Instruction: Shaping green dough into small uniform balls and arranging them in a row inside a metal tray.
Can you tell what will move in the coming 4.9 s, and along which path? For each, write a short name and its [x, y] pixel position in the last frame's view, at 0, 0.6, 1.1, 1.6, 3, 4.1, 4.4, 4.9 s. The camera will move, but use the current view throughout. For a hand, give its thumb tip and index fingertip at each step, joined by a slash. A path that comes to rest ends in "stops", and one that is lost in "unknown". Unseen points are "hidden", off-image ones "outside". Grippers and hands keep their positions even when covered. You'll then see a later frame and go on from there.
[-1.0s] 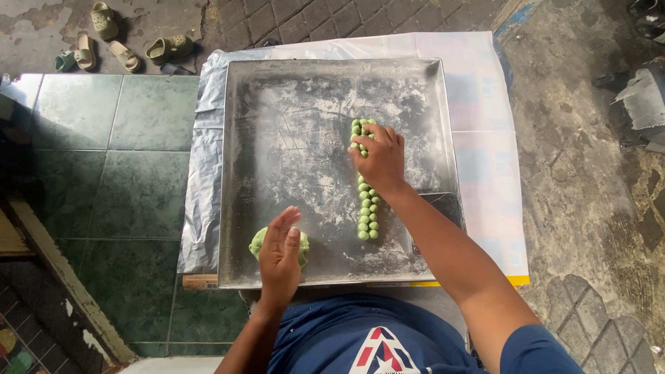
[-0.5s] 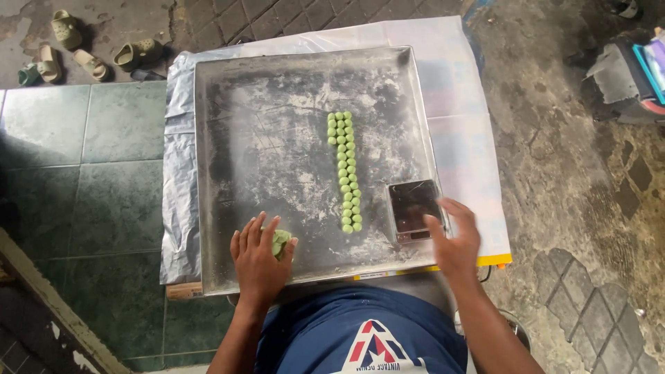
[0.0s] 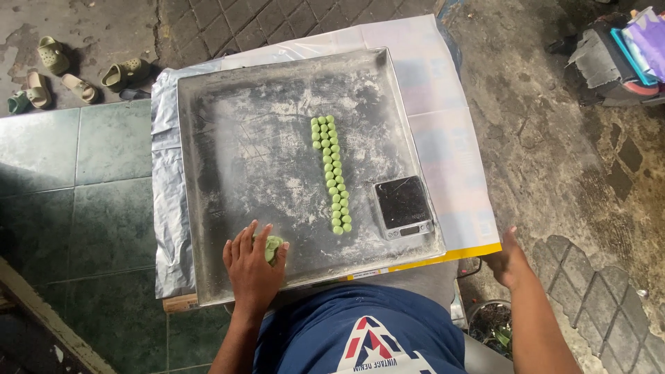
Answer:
large green dough lump: [263, 249] [263, 249] [263, 249] [263, 249] [262, 248] [259, 248] [259, 247] [248, 259]
small green dough piece: hidden hidden hidden hidden hidden hidden [300, 276] [333, 261]
white and silver foil sheet: [445, 140] [443, 141] [453, 144] [447, 117] [443, 140] stops
left hand: [284, 245]/[269, 227] [283, 244]/[269, 227] [284, 244]/[269, 227] [283, 245]/[269, 228] [286, 251]/[272, 236] [281, 251]/[276, 240] [282, 249]/[271, 237] [307, 257]/[295, 233]
right hand: [511, 227]/[491, 236] [472, 238]/[460, 235] [540, 210]/[543, 214] [425, 190]/[427, 191] [378, 226]/[383, 204] [290, 254]/[286, 250] [300, 279]/[296, 272] [332, 269]/[341, 260]

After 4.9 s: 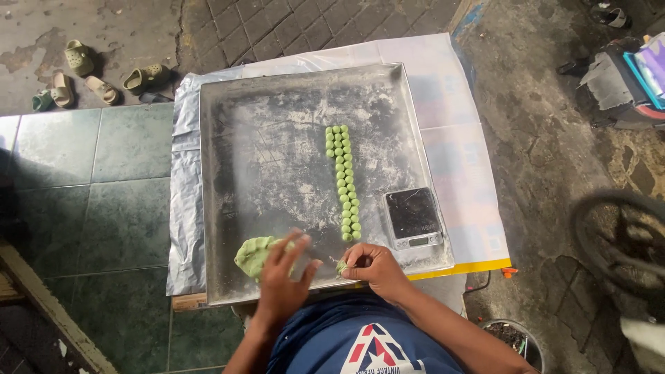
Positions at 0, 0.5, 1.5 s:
small green dough piece: [342, 267] [351, 240] [348, 238]
left hand: [317, 261]/[307, 236] [351, 244]/[349, 236] [343, 241]/[343, 228]
right hand: [340, 275]/[350, 266] [349, 232]/[354, 235] [350, 237]/[348, 228]

